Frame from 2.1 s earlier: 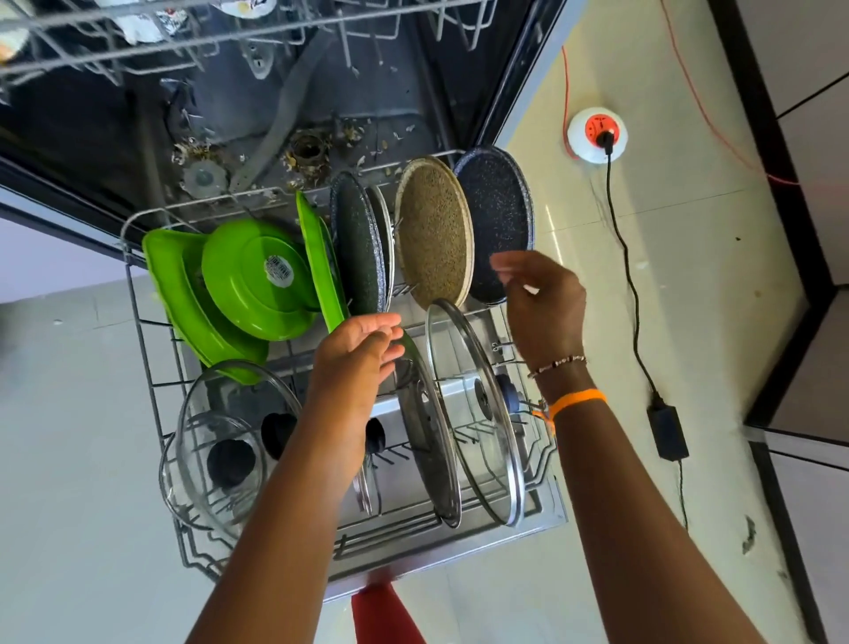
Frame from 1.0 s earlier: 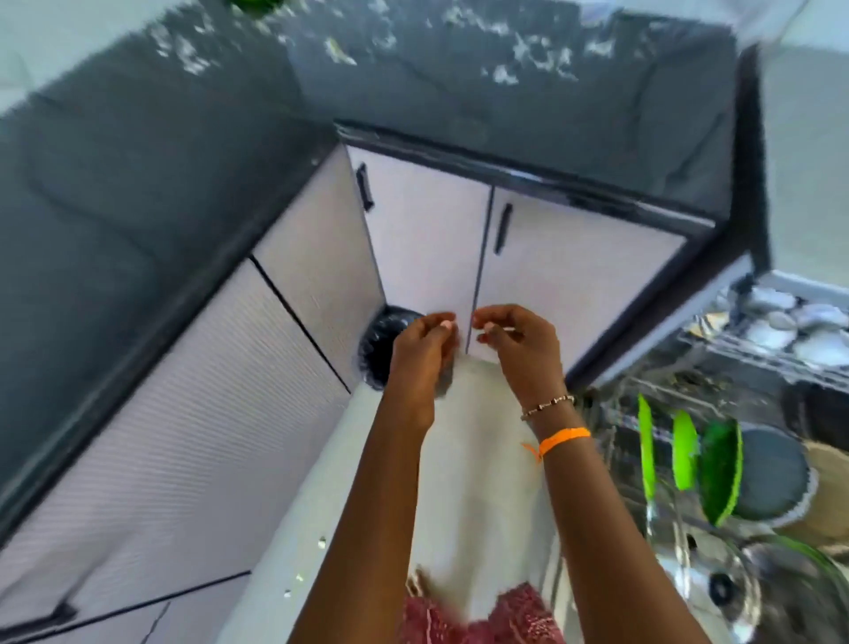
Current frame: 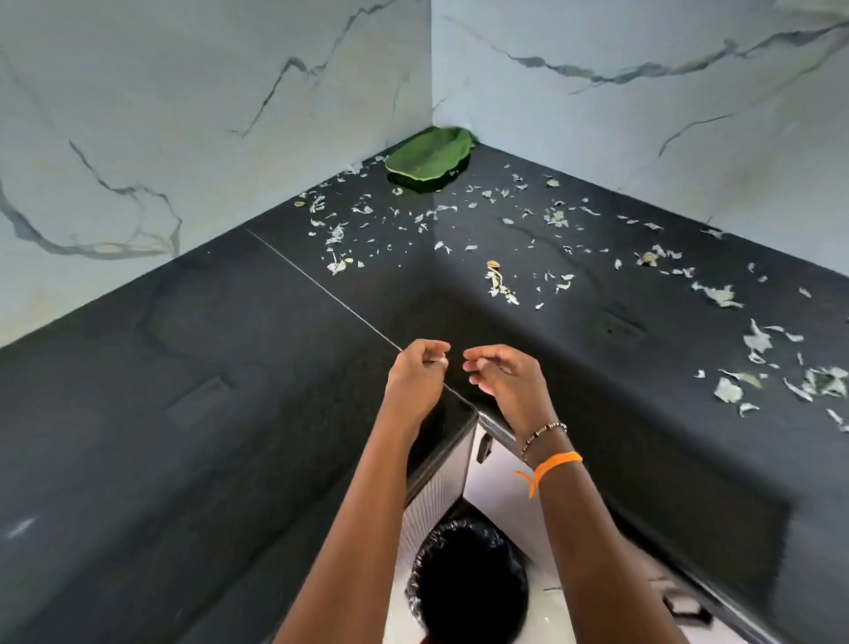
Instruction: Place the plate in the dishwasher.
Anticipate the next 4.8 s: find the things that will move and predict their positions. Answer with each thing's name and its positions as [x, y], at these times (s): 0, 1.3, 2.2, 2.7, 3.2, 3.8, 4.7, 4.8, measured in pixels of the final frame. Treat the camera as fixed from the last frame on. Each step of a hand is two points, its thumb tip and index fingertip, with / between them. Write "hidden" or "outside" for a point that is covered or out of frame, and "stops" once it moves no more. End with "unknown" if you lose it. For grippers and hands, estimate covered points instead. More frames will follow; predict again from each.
green leaf-shaped plate: [430, 154] [455, 189] [570, 304] [708, 584] outside hidden outside outside
left hand: [442, 361]/[451, 345] [452, 280]/[428, 226] [539, 323]/[551, 310] [669, 640]/[674, 603] outside unknown
right hand: [482, 365]/[464, 357] [457, 193]/[496, 172] [644, 339]/[627, 339] outside outside unknown

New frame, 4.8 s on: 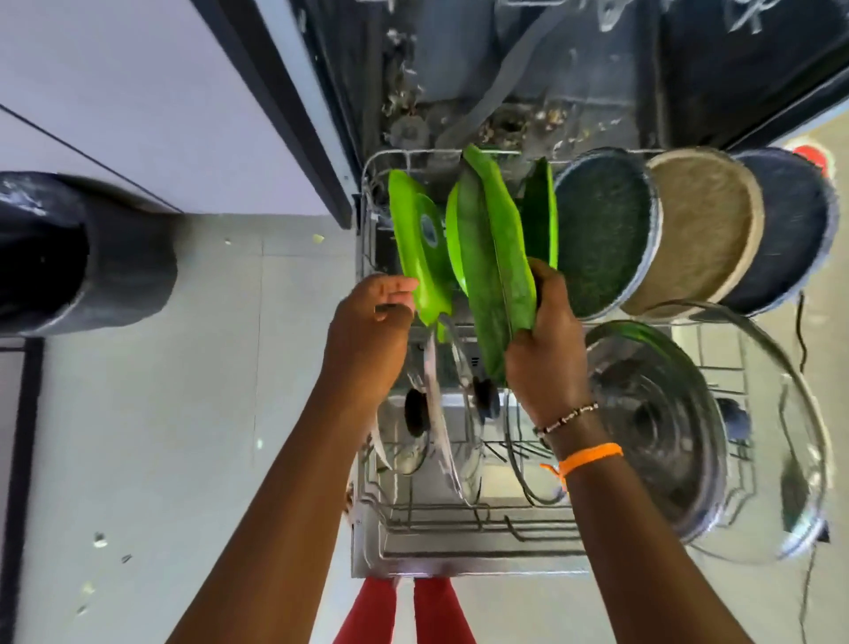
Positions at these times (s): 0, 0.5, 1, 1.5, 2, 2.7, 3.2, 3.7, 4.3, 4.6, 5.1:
green leaf-shaped plate: [495, 259] [407, 212] [415, 201] [405, 206] [427, 199] [511, 197] [508, 199] [515, 212] [509, 209] [503, 211] [500, 216]
round green plate: [456, 239] [456, 239] [456, 239] [456, 239] [456, 239] [456, 239] [474, 238] [470, 240] [441, 218] [454, 237] [456, 233]
left hand: [404, 301]/[421, 277] [372, 292]/[387, 274] [370, 299]/[387, 277] [365, 298]/[382, 279] [381, 296]/[398, 273] [446, 275]/[447, 243] [458, 273]/[471, 245] [458, 267]/[457, 255] [431, 229]/[434, 216] [443, 244]/[445, 234] [446, 228]/[451, 219]
right hand: [526, 332]/[521, 260] [436, 276]/[448, 207] [445, 283]/[461, 206] [435, 265]/[445, 198] [460, 281]/[477, 194] [521, 259]/[540, 195] [506, 278]/[534, 211] [522, 283]/[544, 221] [519, 284]/[539, 210] [508, 275]/[530, 211] [501, 283]/[529, 217]

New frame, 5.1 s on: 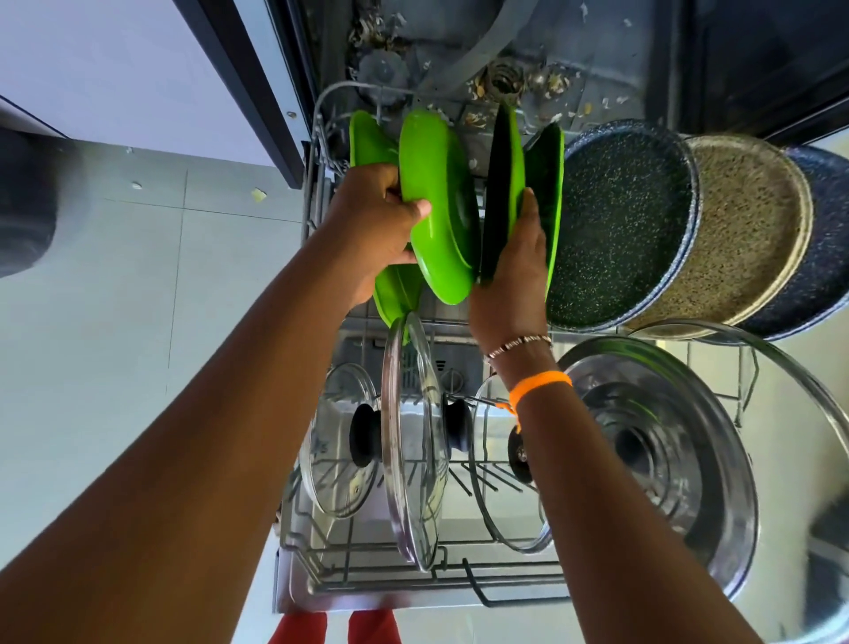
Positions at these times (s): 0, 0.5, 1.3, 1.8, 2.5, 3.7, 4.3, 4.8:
green leaf-shaped plate: [503, 189] [500, 172] [518, 210] [494, 193] [483, 277] stops
round green plate: [439, 206] [406, 214] [359, 229] [354, 230] [381, 214] [430, 190] [421, 200] [405, 220]
left hand: [426, 198]/[433, 185] [393, 193]/[400, 180] [357, 219]/[369, 209] [355, 220]/[364, 210] [400, 201]/[403, 200] [293, 296]/[318, 274] [313, 304]/[338, 283] [310, 299]/[335, 279]
right hand: [490, 279]/[534, 195] [471, 266]/[517, 179] [522, 297]/[560, 197] [448, 292]/[502, 204] [370, 301]/[419, 168] [451, 172]/[485, 112] [386, 192]/[434, 154] [347, 184]/[424, 163]

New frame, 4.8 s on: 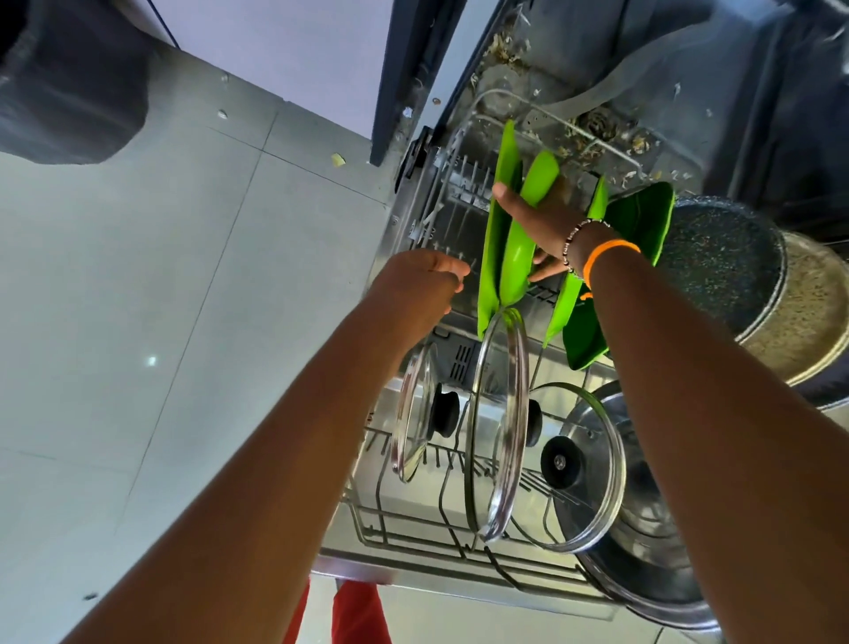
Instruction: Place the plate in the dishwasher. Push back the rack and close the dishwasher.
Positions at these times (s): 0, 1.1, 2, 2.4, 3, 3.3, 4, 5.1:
round green plate: [527, 228] [590, 199] [590, 199] [590, 199] [590, 199] [590, 199] [590, 199] hidden
lower wire dishwasher rack: [584, 361] [584, 361] [596, 314] [609, 296] [635, 186] [653, 125] [655, 80] hidden
left hand: [452, 276]/[471, 264] [437, 603]/[452, 616] [463, 504]/[473, 497] [484, 487]/[498, 484] [526, 341]/[544, 331] [546, 263]/[562, 254] [584, 152]/[605, 142] [395, 616]/[401, 604]
right hand: [492, 182]/[547, 182] [552, 631]/[542, 624] [601, 547]/[611, 520] [586, 520]/[605, 506] [626, 392]/[636, 374] [643, 326]/[666, 311] [673, 235]/[664, 204] [510, 619]/[484, 604]

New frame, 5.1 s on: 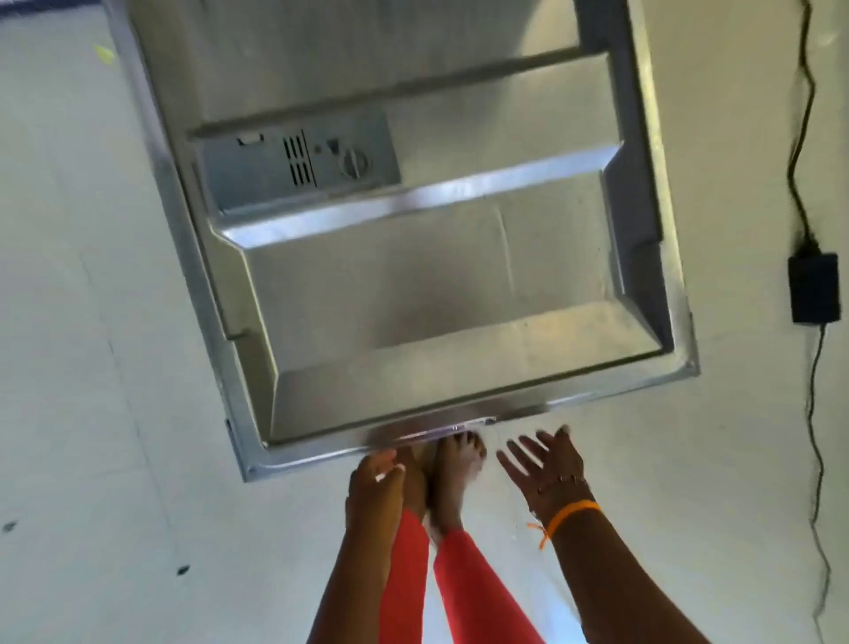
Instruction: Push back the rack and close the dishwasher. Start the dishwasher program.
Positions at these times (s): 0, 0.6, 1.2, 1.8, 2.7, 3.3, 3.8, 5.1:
steel dishwasher door: [418, 219] [443, 217] outside hidden hidden hidden hidden hidden
left hand: [395, 474]/[402, 461] [391, 627]/[312, 543] unknown
right hand: [552, 427]/[518, 426] [696, 449]/[588, 425] unknown

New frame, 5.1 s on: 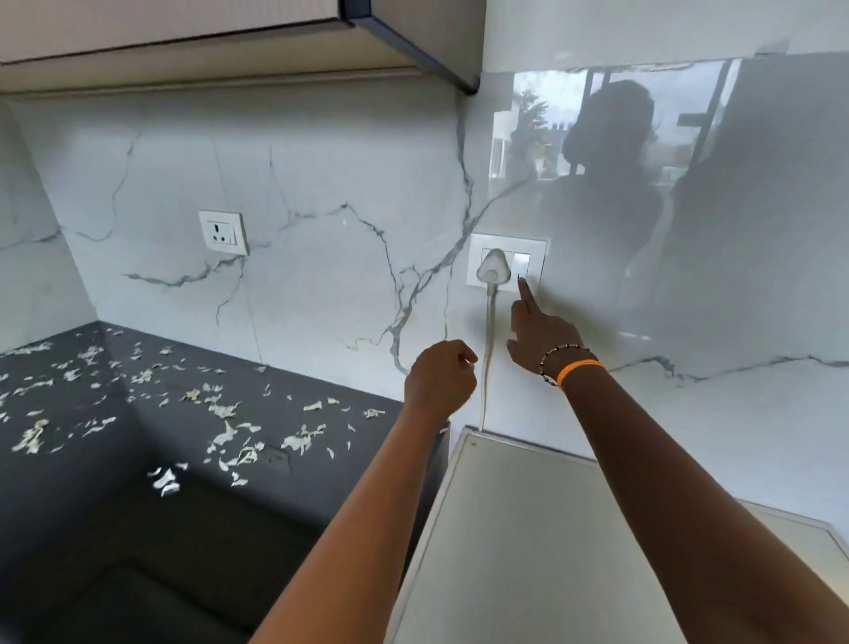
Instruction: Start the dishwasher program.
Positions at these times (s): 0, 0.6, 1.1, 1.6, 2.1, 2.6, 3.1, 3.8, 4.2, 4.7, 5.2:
left hand: [462, 359]/[474, 354] [474, 367]/[487, 364] [438, 588]/[448, 581] outside outside outside outside outside outside outside outside
right hand: [513, 336]/[517, 315] [499, 350]/[502, 334] [479, 567]/[469, 556] outside outside outside outside outside outside outside outside

